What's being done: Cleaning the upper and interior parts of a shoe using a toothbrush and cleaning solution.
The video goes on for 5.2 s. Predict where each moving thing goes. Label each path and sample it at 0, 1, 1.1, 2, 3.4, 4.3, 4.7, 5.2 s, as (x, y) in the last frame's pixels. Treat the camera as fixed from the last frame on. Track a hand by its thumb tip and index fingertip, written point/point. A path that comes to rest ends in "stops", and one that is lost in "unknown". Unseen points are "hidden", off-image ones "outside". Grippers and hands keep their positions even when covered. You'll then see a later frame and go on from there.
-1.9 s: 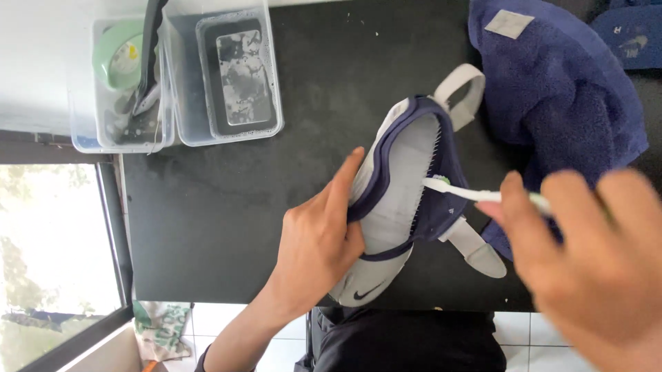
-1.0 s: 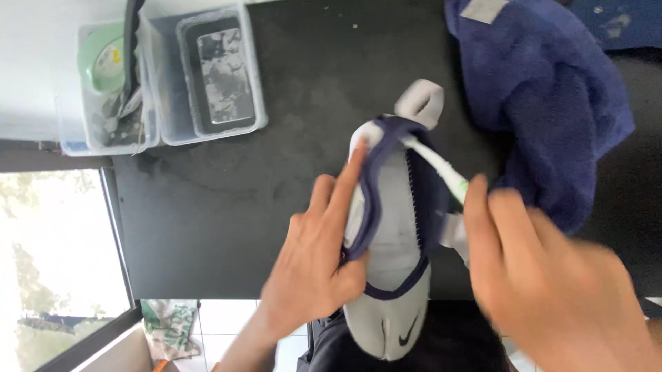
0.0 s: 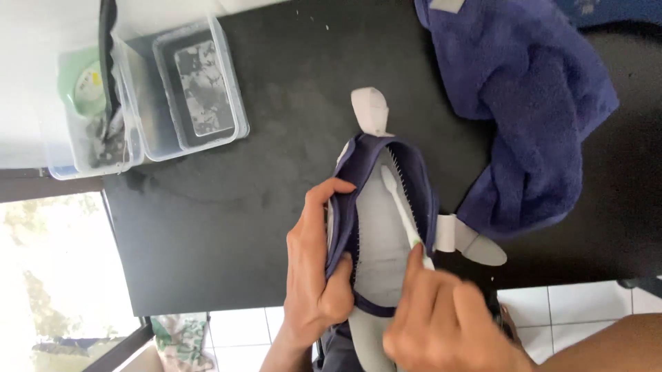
gray and navy Nike shoe: (381, 248) (374, 257) (377, 247) (358, 236) (340, 257) (338, 229) (343, 225) (342, 234)
white and green toothbrush: (416, 243) (411, 268) (412, 202) (403, 300) (305, 236) (400, 201) (398, 216) (395, 185)
left hand: (343, 269)/(353, 196) (330, 275)/(346, 201) (327, 271)/(345, 199) (315, 261)/(324, 190) (308, 198)/(304, 228) (289, 209)/(314, 232) (295, 204)/(334, 182) (304, 211)/(340, 182)
right hand: (411, 242)/(430, 265) (402, 290)/(427, 286) (401, 276)/(425, 255) (430, 324)/(420, 309) (289, 227)/(327, 219) (419, 209)/(435, 217) (426, 206)/(450, 197) (406, 200)/(438, 189)

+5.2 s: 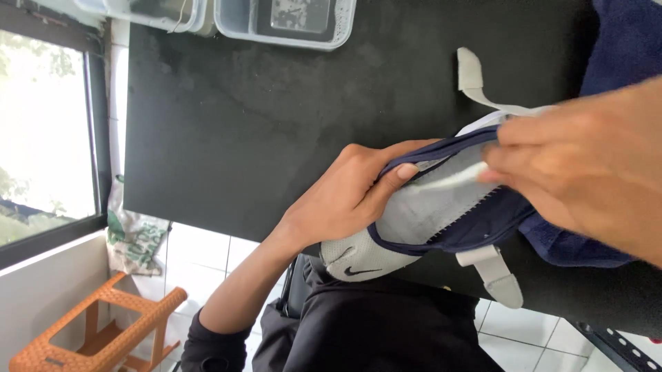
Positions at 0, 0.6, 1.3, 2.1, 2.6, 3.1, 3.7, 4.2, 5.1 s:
gray and navy Nike shoe: (434, 205) (437, 203) (426, 204) (437, 191) (413, 165) (398, 107) (425, 123) (463, 159) (450, 125)
white and green toothbrush: (478, 170) (500, 219) (449, 212) outside (648, 98) hidden hidden (475, 212) (415, 218)
navy blue towel: (626, 67) (626, 67) (626, 67) (626, 67) (638, 75) (613, 68) (635, 81) outside (645, 73)
left hand: (411, 163)/(445, 145) (414, 168)/(447, 140) (411, 165)/(443, 141) (402, 159)/(430, 132) (361, 140)/(387, 102) (320, 190)/(346, 104) (411, 166)/(389, 89) (462, 107)/(483, 72) (435, 119)/(467, 83)
right hand: (490, 191)/(525, 191) (495, 206)/(529, 209) (456, 210)/(496, 211) (629, 146)/outside (615, 134)/outside (637, 144)/outside outside (501, 175)/(473, 157) (451, 189)/(418, 177)

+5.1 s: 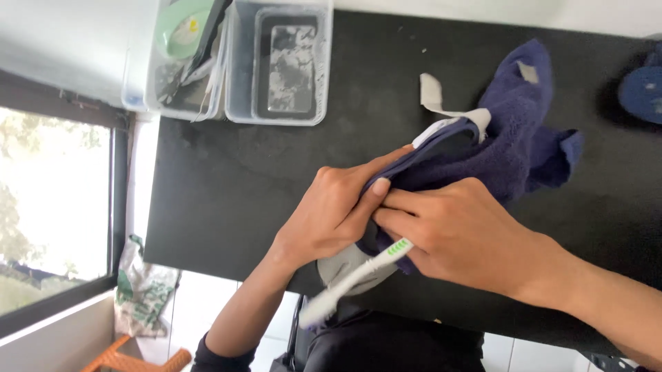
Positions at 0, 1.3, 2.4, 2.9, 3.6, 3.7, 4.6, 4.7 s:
gray and navy Nike shoe: (398, 181) (401, 190) (471, 187) (406, 204) (366, 208) (368, 210) (378, 205) (380, 204)
white and green toothbrush: (388, 255) hidden (504, 228) outside (564, 202) (507, 204) (495, 306) (492, 301)
navy blue towel: (502, 145) (599, 157) (544, 167) (542, 198) (522, 159) stops
left hand: (384, 178)/(409, 149) (384, 197)/(392, 149) (432, 199)/(441, 218) (355, 175)/(399, 167) (359, 145)/(344, 164) (363, 146)/(337, 171) (368, 153)/(371, 167) (370, 151)/(368, 169)
right hand: (414, 229)/(387, 221) outside (489, 234)/(499, 235) (604, 205)/(600, 225) (517, 220)/(550, 166) (469, 221)/(506, 175) (448, 280)/(438, 251) (443, 284)/(438, 249)

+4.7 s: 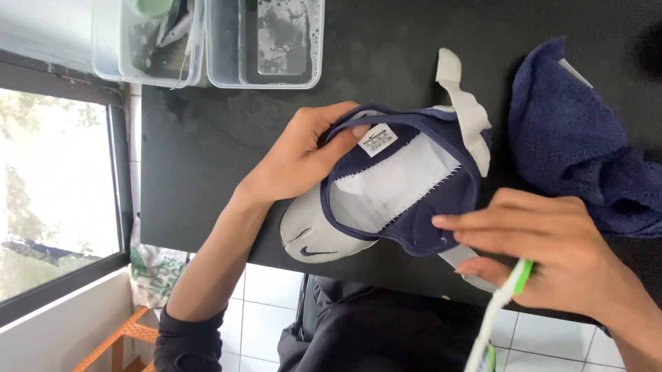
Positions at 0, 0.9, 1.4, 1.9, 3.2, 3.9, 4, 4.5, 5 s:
gray and navy Nike shoe: (381, 186) (376, 185) (375, 189) (367, 198) (368, 198) (379, 199) (381, 199) (387, 192) (388, 213)
white and green toothbrush: (507, 291) (481, 176) (458, 200) (433, 252) (407, 244) (420, 208) (421, 213) (420, 215) (417, 230)
left hand: (367, 126)/(366, 147) (364, 155)/(381, 117) (351, 178)/(386, 122) (310, 172)/(382, 134) (369, 180)/(391, 146) (336, 183)/(410, 163) (341, 189)/(398, 161) (364, 150)/(421, 157) (445, 159)/(411, 167)
right hand: (452, 272)/(446, 234) (492, 168)/(435, 164) (456, 199)/(440, 177) (438, 261)/(423, 235) (404, 246)/(399, 204) (412, 257)/(426, 177) (414, 261)/(430, 181) (405, 252)/(427, 180) (397, 257)/(431, 187)

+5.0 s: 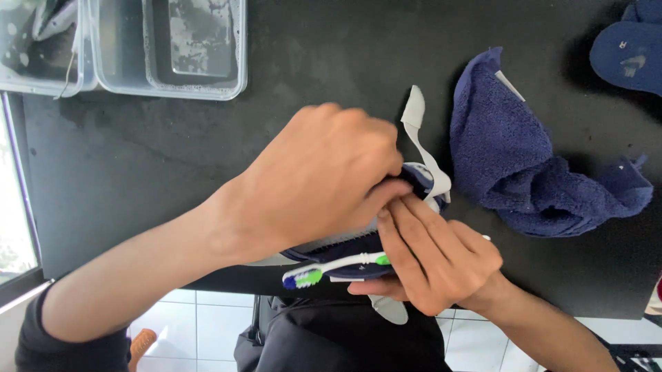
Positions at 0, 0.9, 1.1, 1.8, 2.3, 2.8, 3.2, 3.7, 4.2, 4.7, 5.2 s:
gray and navy Nike shoe: (341, 238) (318, 219) (323, 221) (321, 231) (333, 240) (337, 229) (331, 237) (328, 238) (321, 237) (326, 234) (347, 227)
white and green toothbrush: (372, 258) (396, 234) (398, 229) (444, 238) outside (13, 13) outside (200, 18) outside (469, 147) (431, 145)
left hand: (400, 177)/(365, 185) (377, 171)/(405, 110) (381, 155)/(394, 108) (377, 192)/(404, 154) (371, 195)/(406, 154) (374, 188)/(412, 149) (363, 186)/(409, 146) (373, 195)/(403, 151) (374, 195)/(406, 153) (380, 182)/(398, 137) (386, 167)/(393, 118)
right hand: (352, 290)/(386, 209) (403, 268)/(395, 209) (398, 253)/(394, 203) (451, 227)/(425, 207) outside outside/(75, 7) outside (234, 9)/(257, 35) outside/(301, 8) (467, 158)/(453, 140) (453, 149)/(440, 143)

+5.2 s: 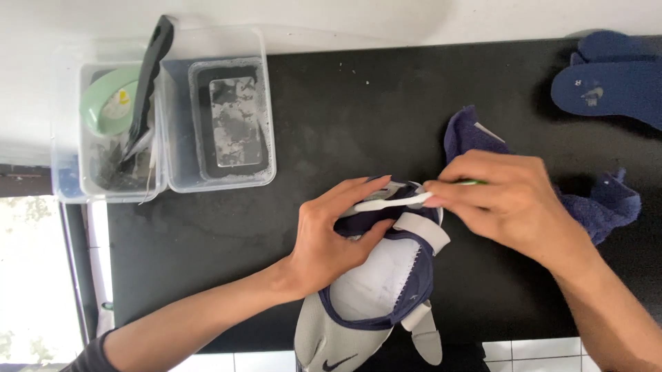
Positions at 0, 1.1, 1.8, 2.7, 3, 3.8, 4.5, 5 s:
gray and navy Nike shoe: (367, 277) (372, 277) (347, 266) (341, 271) (341, 269) (343, 271) (348, 273) (379, 290)
white and green toothbrush: (424, 196) (478, 188) (487, 196) (492, 209) (500, 200) (487, 188) (484, 191) (473, 203)
left hand: (391, 220)/(388, 181) (394, 222)/(411, 186) (400, 230)/(429, 200) (389, 230)/(429, 206) (388, 233)/(433, 202) (394, 235)/(430, 206) (400, 231)/(429, 174) (415, 227)/(406, 168)
right hand: (442, 198)/(431, 194) (471, 180)/(481, 181) (488, 187)/(483, 185) (477, 196)/(500, 197) (480, 192)/(503, 188) (475, 180)/(484, 181) (463, 196)/(481, 183) (436, 203)/(471, 196)

